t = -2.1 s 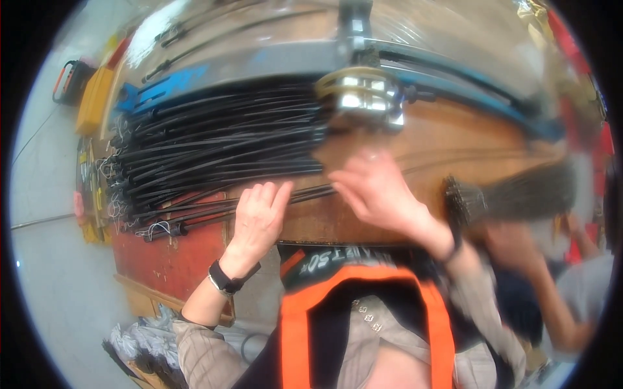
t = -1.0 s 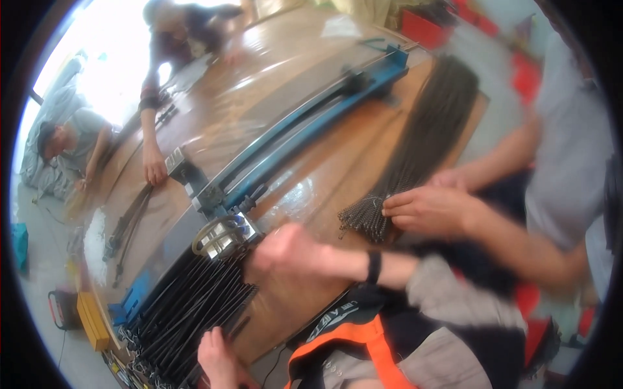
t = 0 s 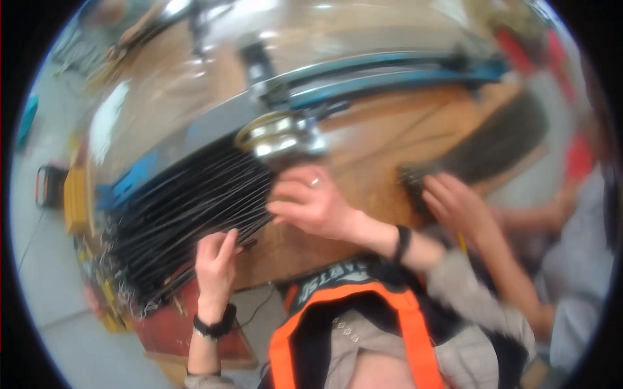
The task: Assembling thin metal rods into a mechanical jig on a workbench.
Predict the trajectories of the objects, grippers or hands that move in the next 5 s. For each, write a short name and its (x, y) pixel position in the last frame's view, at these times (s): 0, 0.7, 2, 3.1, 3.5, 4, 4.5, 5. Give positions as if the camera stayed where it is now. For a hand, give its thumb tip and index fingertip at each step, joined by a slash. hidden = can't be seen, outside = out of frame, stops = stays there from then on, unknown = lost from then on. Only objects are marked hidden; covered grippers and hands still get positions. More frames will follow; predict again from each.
black metal shaft tube: (224, 249) (33, 259) (137, 163) (173, 134) (160, 139) (165, 134) (174, 127) (182, 122)
long thin coil spring: (375, 156) (293, 75) (314, 55) (356, 77) (358, 69) hidden hidden hidden
left hand: (237, 248)/(237, 234) (56, 258)/(41, 239) (157, 155)/(156, 138) (233, 101)/(239, 93) (242, 96)/(237, 100) (248, 96)/(242, 100) (232, 101)/(226, 107) (238, 102)/(234, 107)
right hand: (284, 213)/(278, 201) (328, 123)/(324, 110) (402, 58)/(400, 59) (439, 58)/(440, 58) (429, 57)/(432, 58) (417, 67)/(408, 55) (349, 153)/(349, 159) (341, 122)/(336, 118)

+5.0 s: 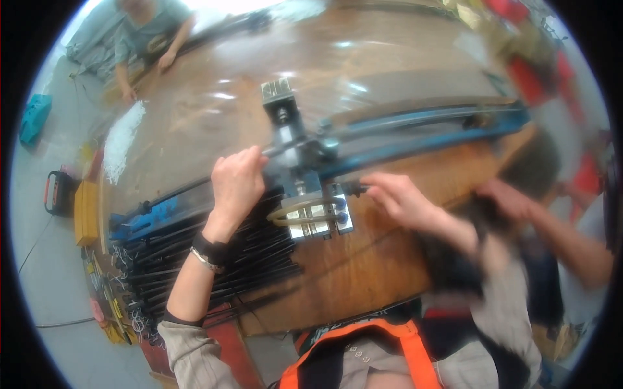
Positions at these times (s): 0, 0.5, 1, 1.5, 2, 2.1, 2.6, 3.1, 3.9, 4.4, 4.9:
black metal shaft tube: (202, 179) (183, 155) (196, 129) hidden hidden hidden hidden hidden hidden hidden hidden
black metal shaft tube: hidden (243, 306) (237, 305) (85, 224) (140, 233) (140, 230) (188, 183) (204, 174) (195, 177) (169, 163) (168, 95)
long thin coil spring: hidden (392, 222) (398, 228) (336, 74) (175, 80) (174, 79) (369, 120) (380, 118) hidden hidden hidden
left hand: (259, 155)/(256, 160) (211, 171)/(205, 165) (253, 301)/(252, 289) (88, 253)/(77, 226) (134, 253)/(127, 236) (136, 244)/(129, 227) (237, 166)/(238, 159) (266, 153)/(257, 157) (259, 154)/(252, 158) (180, 158)/(181, 157) (106, 119)/(107, 116)
right hand: (365, 186)/(359, 180) (363, 240)/(363, 232) (349, 256)/(344, 249) (329, 123)/(321, 120) (258, 147)/(258, 142) (261, 151)/(263, 149) (457, 105)/(456, 105) (458, 112)/(460, 111) (370, 184)/(364, 170) (425, 190)/(424, 182) (415, 222)/(415, 219)

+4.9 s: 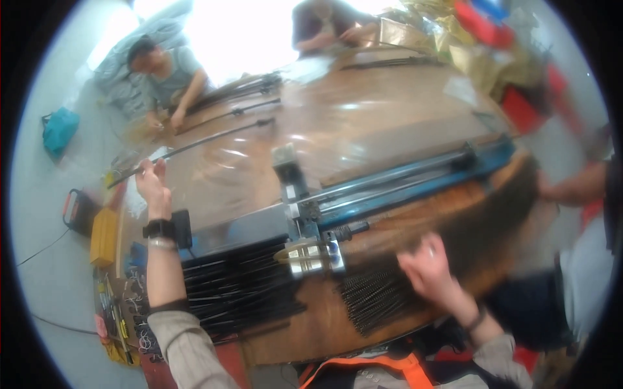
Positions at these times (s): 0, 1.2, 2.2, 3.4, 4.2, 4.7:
black metal shaft tube: (190, 146) (239, 123) stops
black metal shaft tube: hidden (236, 336) (306, 307) (341, 207) (230, 224) (166, 241)
long thin coil spring: hidden hidden (408, 279) (457, 206) (393, 209) (302, 136)
left hand: (139, 159)/(139, 156) (270, 328)/(263, 329) (338, 305)/(327, 309) (364, 214)/(387, 196) (239, 228)/(248, 207) (166, 248)/(162, 231)
right hand: (404, 261)/(402, 257) (366, 290)/(363, 285) (374, 294)/(363, 283) (449, 191)/(455, 179) (401, 209)/(403, 196) (283, 193)/(283, 188)

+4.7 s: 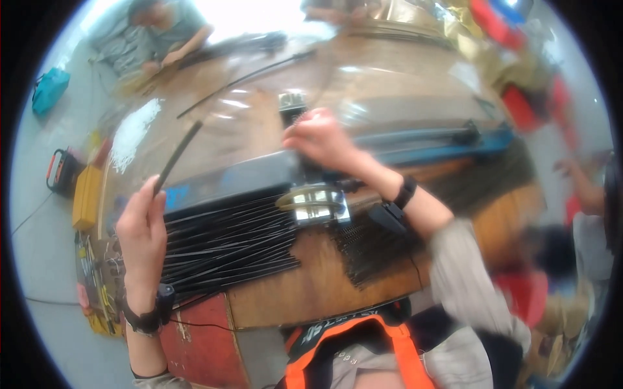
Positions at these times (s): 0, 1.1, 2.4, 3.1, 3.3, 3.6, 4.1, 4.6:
black metal shaft tube: (158, 188) (205, 174) (208, 177) (200, 165) stops
black metal shaft tube: hidden hidden hidden hidden hidden (236, 259) (280, 275) (298, 259)
long thin coil spring: (316, 88) (377, 140) hidden hidden hidden hidden hidden hidden
left hand: (156, 195)/(154, 176) (274, 158)/(263, 162) (268, 156)/(262, 159) (239, 204)/(235, 206) (253, 248)/(248, 247) (265, 256)/(261, 256) (300, 274)/(301, 269) (327, 263)/(329, 254)
right hand: (289, 143)/(289, 139) (445, 130)/(445, 129) (365, 195)/(362, 183) (400, 195)/(400, 191) (397, 226)/(397, 219) (352, 258)/(353, 246) (352, 259)/(345, 244) (366, 254)/(354, 235)

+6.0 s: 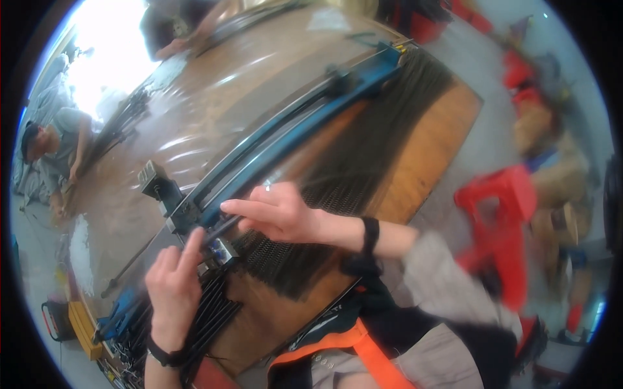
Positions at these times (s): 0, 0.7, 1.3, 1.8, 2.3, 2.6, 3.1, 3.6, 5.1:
black metal shaft tube: (180, 261) (115, 312) (126, 307) (144, 262) (144, 264) (146, 263) (144, 268) (133, 244) (118, 201)
long thin coil spring: (297, 185) (140, 156) (159, 167) (251, 146) (250, 143) hidden hidden hidden hidden
left hand: (179, 262)/(185, 234) (110, 326)/(103, 317) (121, 313)/(113, 305) (167, 227)/(163, 230) (171, 223)/(167, 228) (171, 224)/(168, 230) (165, 230)/(164, 233) (148, 232)/(147, 231) (237, 328)/(232, 311)
right hand: (251, 209)/(241, 189) (150, 219)/(149, 214) (205, 171)/(204, 173) (307, 99)/(308, 98) (309, 98)/(308, 95) (282, 146)/(271, 136) (259, 207)/(249, 199) (278, 236)/(269, 228) (273, 285)/(258, 274)

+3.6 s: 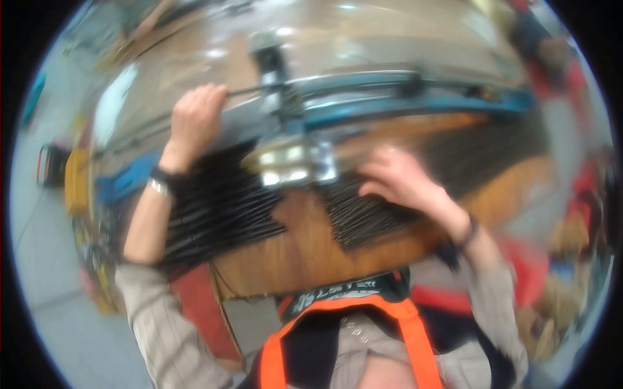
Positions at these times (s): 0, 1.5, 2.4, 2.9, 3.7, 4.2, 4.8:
black metal shaft tube: (190, 105) (197, 56) stops
black metal shaft tube: hidden (255, 250) (328, 107) (259, 136) (110, 177) (129, 177) (169, 137)
long thin coil spring: hidden (419, 205) (460, 135) (442, 136) (315, 21) (280, 42) (382, 84)
left hand: (226, 97)/(226, 95) (274, 251)/(283, 232) (344, 119)/(373, 103) (266, 142)/(297, 119) (111, 189)/(107, 174) (134, 179)/(129, 167) (251, 105)/(242, 110)
right hand: (369, 180)/(367, 167) (349, 228)/(346, 209) (447, 123)/(451, 111) (410, 147)/(422, 118) (260, 85)/(261, 78) (303, 72)/(304, 73) (460, 82)/(462, 81)

